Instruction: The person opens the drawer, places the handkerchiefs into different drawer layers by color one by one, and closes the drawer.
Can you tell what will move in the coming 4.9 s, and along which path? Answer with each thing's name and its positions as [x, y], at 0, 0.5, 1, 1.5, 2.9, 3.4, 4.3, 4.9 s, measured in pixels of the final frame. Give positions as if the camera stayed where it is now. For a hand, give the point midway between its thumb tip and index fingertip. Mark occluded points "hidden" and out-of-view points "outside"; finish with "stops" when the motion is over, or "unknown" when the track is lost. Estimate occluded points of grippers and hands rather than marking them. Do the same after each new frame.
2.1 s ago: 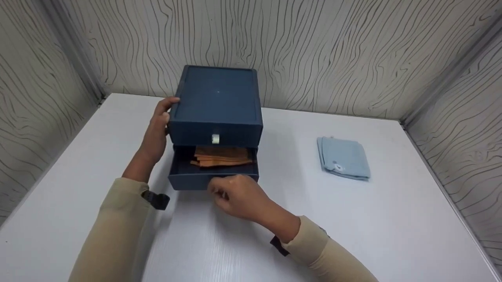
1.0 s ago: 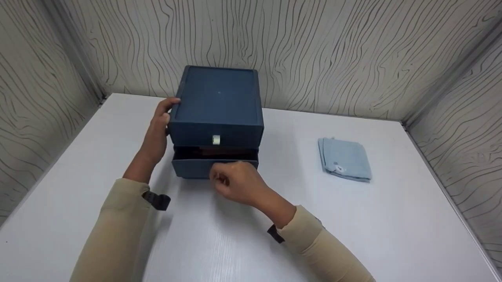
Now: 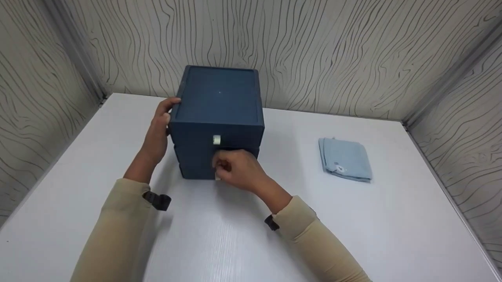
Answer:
right hand: [223, 175] [222, 175] [223, 190] [222, 187] [222, 188] [223, 191] [223, 197] [223, 204]

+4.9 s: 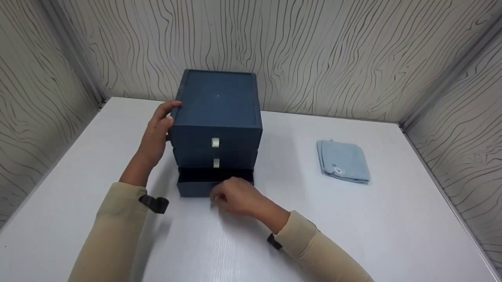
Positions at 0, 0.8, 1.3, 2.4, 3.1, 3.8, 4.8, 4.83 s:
dark blue plastic drawer: [212, 183] [212, 185] [214, 186] [214, 190] [213, 195] stops
right hand: [222, 207] [222, 211] [222, 211] [221, 218] [218, 230] [216, 240] [255, 199] [258, 197]

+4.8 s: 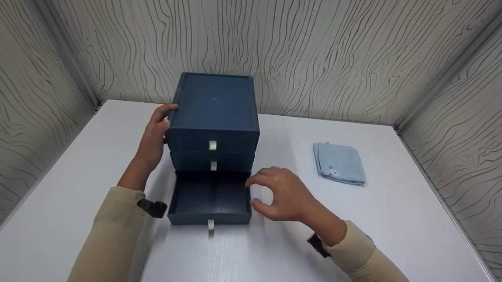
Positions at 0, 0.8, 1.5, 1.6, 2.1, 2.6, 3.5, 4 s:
right hand: [255, 200] [306, 164] [337, 154] [340, 155] [353, 161] [356, 171] [356, 177] [355, 178]

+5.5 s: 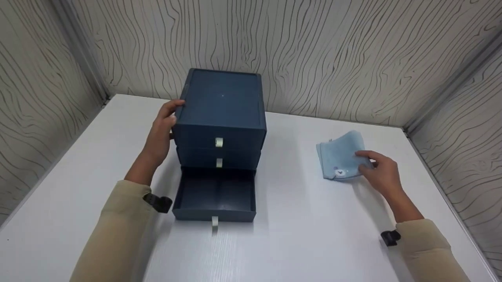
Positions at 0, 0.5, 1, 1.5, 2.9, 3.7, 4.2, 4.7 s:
light blue folded handkerchief: [343, 157] [339, 157] [333, 161] [325, 170] [270, 175] [229, 177] [213, 192] [210, 202]
right hand: [365, 167] [360, 163] [354, 160] [343, 161] [288, 164] [239, 170] [224, 190] [219, 208]

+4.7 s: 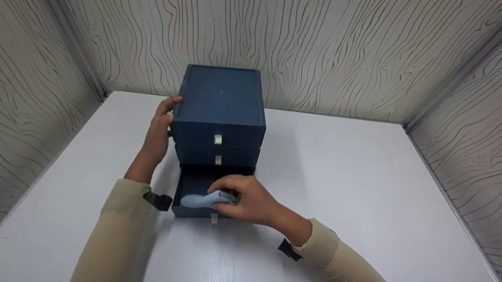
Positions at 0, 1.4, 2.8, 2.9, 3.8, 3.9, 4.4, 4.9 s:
light blue folded handkerchief: [209, 200] [212, 191] [206, 198] [206, 198] [209, 186] [207, 188] [206, 184] [207, 180]
right hand: [218, 205] [232, 191] [217, 214] [217, 212] [219, 192] [217, 195] [216, 198] [219, 190]

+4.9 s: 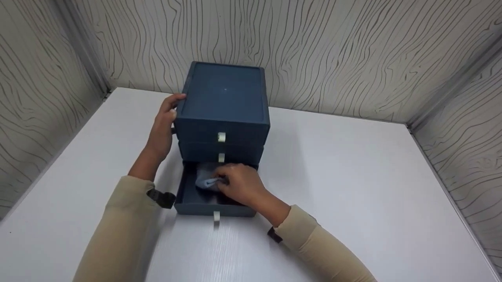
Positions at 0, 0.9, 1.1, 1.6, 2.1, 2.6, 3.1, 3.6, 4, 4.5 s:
right hand: [221, 188] [220, 191] [218, 194] [218, 196] [221, 200] [220, 209] [219, 221] [222, 234] [222, 239] [221, 239]

